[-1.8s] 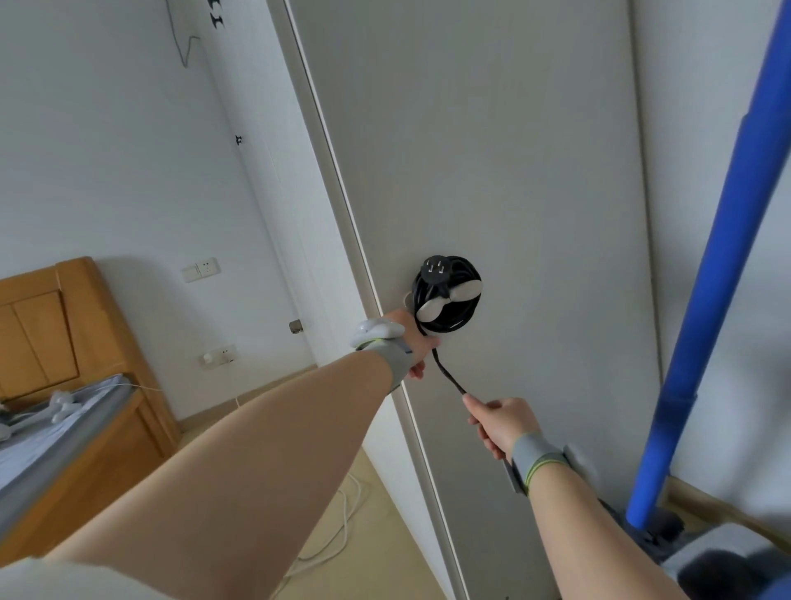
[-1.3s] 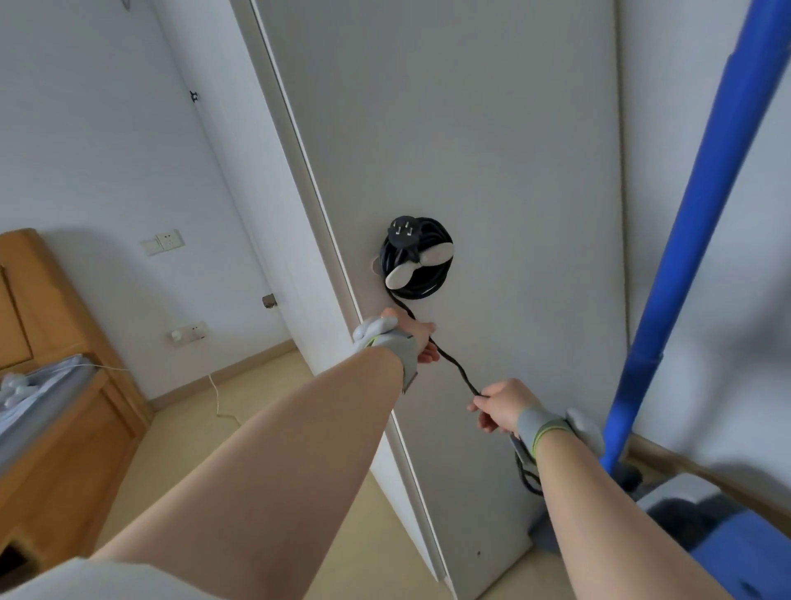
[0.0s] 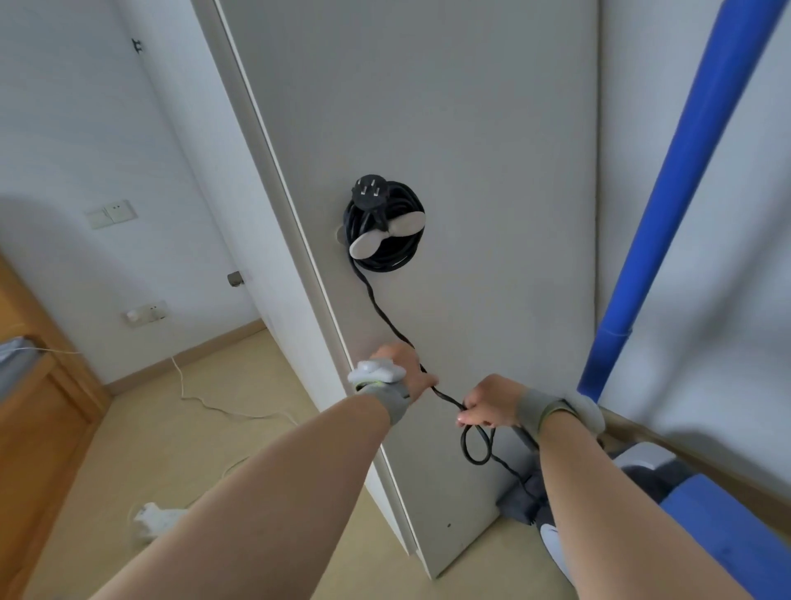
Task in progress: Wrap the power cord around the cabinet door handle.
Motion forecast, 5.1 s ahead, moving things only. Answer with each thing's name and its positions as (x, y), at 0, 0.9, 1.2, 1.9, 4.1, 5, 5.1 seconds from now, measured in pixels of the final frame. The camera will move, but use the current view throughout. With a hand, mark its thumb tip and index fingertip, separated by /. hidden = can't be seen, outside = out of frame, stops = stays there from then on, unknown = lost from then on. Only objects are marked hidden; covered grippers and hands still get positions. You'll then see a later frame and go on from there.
black power cord with plug: (388, 257) (387, 257) (386, 256) (386, 257) (387, 258) (394, 207) (393, 205)
left hand: (436, 375)/(415, 385) (415, 372)/(421, 371) (415, 365)/(416, 369) (411, 379)/(414, 392) (419, 332)/(447, 301) (462, 226)/(467, 227) (467, 215)/(469, 218)
right hand: (454, 414)/(475, 427) (488, 429)/(497, 456) (440, 418)/(461, 475) (497, 379)/(493, 366) (518, 358)/(519, 358) (513, 287)/(505, 288) (506, 289)/(499, 290)

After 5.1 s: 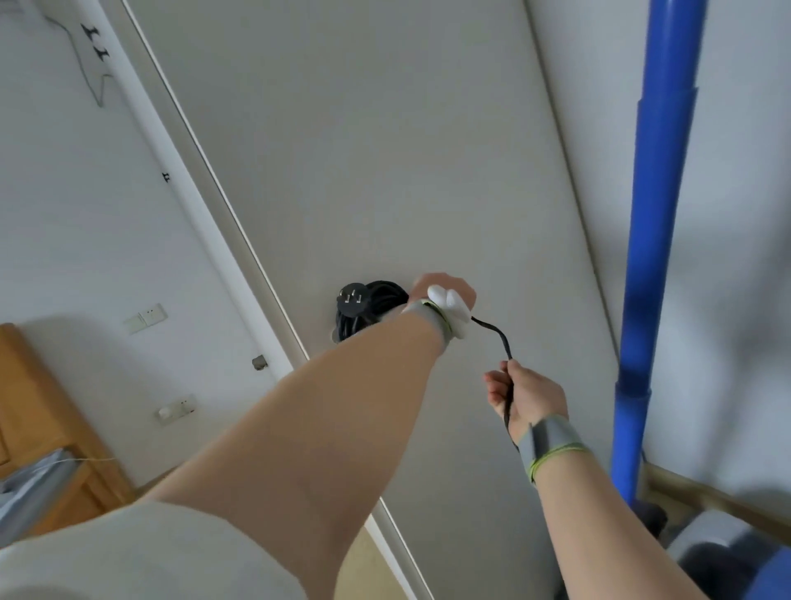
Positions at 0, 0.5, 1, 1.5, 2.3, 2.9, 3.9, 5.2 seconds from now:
black power cord with plug: (384, 298) (398, 346) (391, 347) (389, 348) stops
left hand: (457, 296)/(456, 301) (420, 285)/(417, 273) (413, 272)/(426, 276) (442, 265)/(440, 271) (427, 264)/(434, 259) (379, 231)/(383, 237) (344, 327)/(364, 280) (393, 272)/(389, 259)
right hand: (508, 364)/(500, 368) (487, 352)/(473, 346) (472, 363)/(450, 358) (466, 343)/(445, 345) (459, 342)/(449, 355) (452, 325)/(454, 350) (422, 345)/(404, 351) (426, 340)/(421, 359)

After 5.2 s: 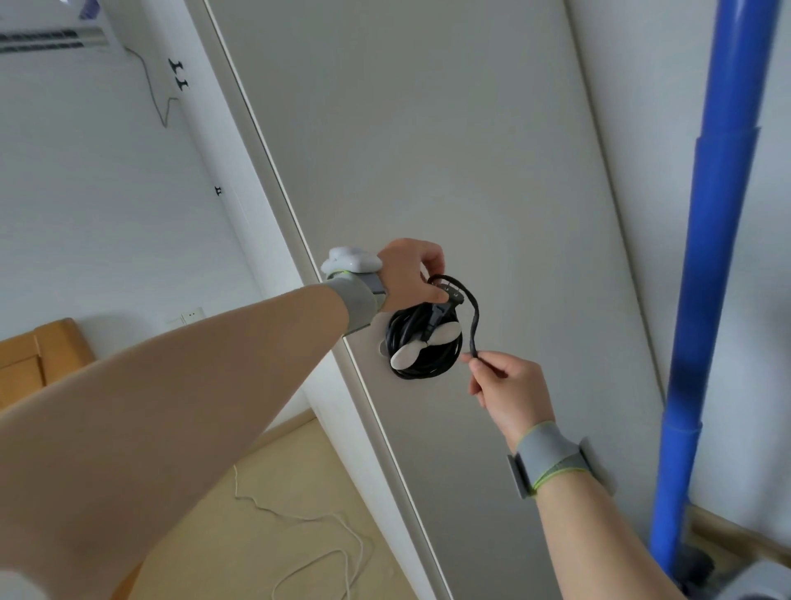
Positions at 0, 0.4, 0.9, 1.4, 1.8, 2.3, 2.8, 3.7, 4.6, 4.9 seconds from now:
left hand: (444, 290)/(440, 279) (417, 296)/(413, 292) (372, 333)/(392, 327) (338, 376)/(373, 363) (321, 376)/(379, 362) (394, 373)/(399, 368) (383, 371)/(391, 371) (399, 376)/(404, 382) (466, 422)/(473, 433) (459, 417)/(463, 427)
right hand: (472, 357)/(465, 376) (461, 362)/(453, 379) (428, 395)/(429, 418) (416, 417)/(417, 449) (432, 432)/(414, 449) (428, 429)/(426, 460) (427, 426)/(422, 454) (453, 427)/(438, 415) (551, 492)/(550, 510) (551, 457)/(551, 475)

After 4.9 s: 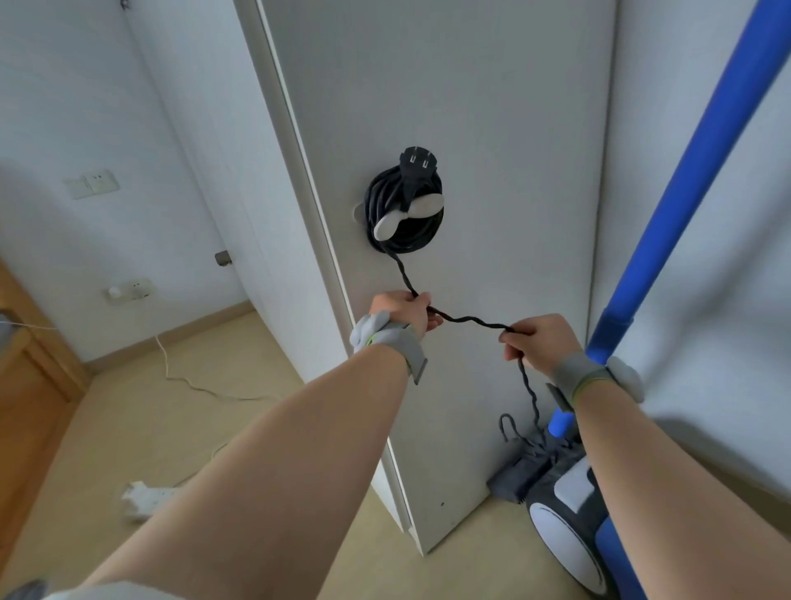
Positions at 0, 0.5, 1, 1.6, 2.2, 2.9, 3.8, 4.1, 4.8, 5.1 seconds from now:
left hand: (424, 298)/(428, 306) (430, 288)/(443, 304) (470, 342)/(483, 335) (514, 379)/(528, 390) (481, 346)/(495, 354) (464, 359)/(471, 364) (447, 360)/(455, 372) (485, 340)/(497, 353) (468, 327)/(483, 338) (478, 330)/(490, 345)
right hand: (504, 338)/(503, 352) (508, 289)/(496, 297) (506, 290)/(492, 297) (501, 304)/(492, 297) (542, 435)/(514, 433) (524, 436)/(545, 446) (545, 407)/(567, 425) (548, 404)/(560, 425) (531, 436)/(525, 443) (530, 453)/(534, 462)

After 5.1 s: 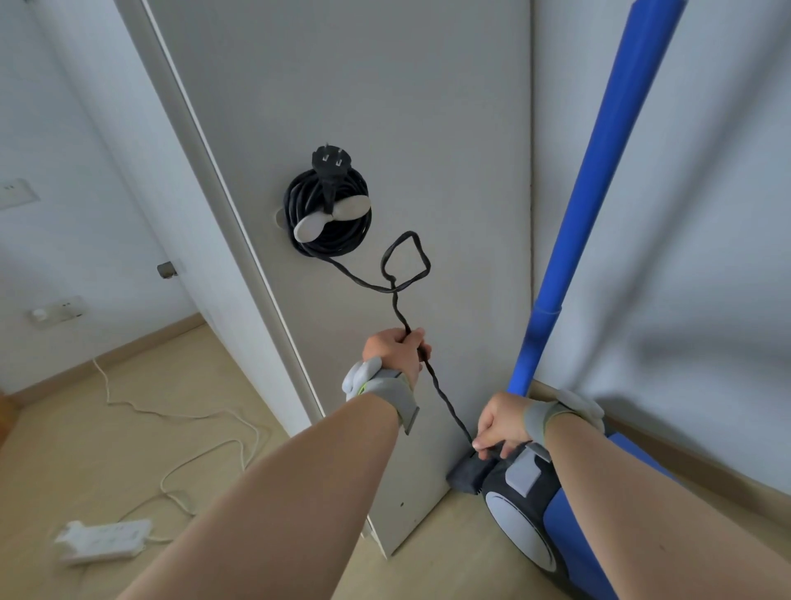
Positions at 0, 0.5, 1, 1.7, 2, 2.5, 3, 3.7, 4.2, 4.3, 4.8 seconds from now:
black power cord with plug: (334, 241) (332, 242) (335, 242) (335, 240) (327, 234) (294, 194) (295, 187) (316, 178) (338, 170) (335, 169) (329, 226)
left hand: (416, 329)/(427, 343) (402, 350)/(414, 364) (406, 327)/(415, 340) (405, 335)/(406, 338) (370, 270)/(381, 275) (368, 221)/(371, 234) (320, 215)/(297, 238) (311, 177)/(300, 141) (321, 161)/(334, 155) (314, 161)/(325, 164) (295, 178)/(289, 189)
right hand: (474, 445)/(478, 453) (481, 407)/(496, 419) (488, 399)/(488, 396) (397, 224)/(407, 248) (378, 204)/(396, 223) (357, 196)/(372, 204) (367, 223)/(363, 231) (363, 157)/(359, 162) (380, 150)/(348, 150) (367, 148)/(339, 148) (369, 193)/(332, 172)

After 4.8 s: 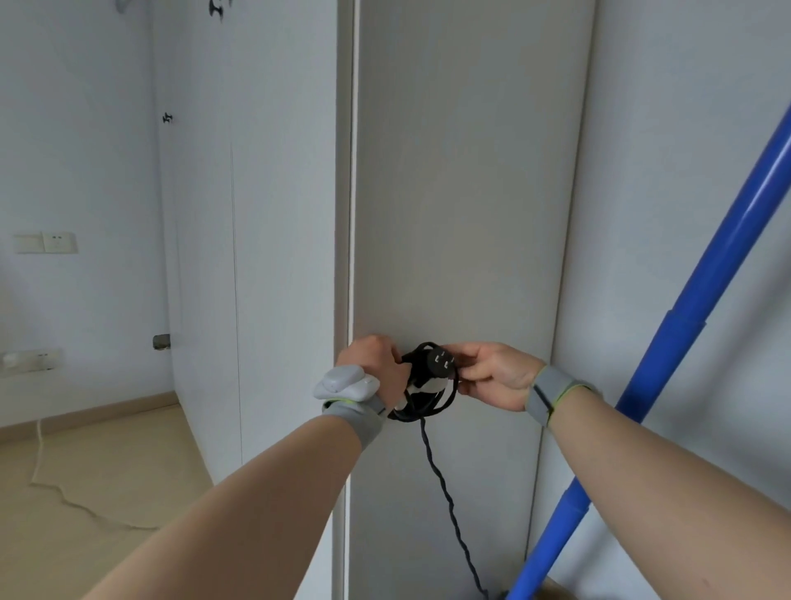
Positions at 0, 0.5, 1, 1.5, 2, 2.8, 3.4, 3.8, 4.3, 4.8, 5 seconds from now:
right hand: (457, 380)/(433, 358) (448, 371)/(446, 370) (442, 387)/(445, 395) (444, 395)/(447, 398) (453, 401)/(443, 392) (452, 391)/(446, 386) (451, 390)/(449, 388) (453, 395)/(442, 384) (445, 391)/(446, 386) (435, 393)/(447, 395) (437, 391)/(447, 392)

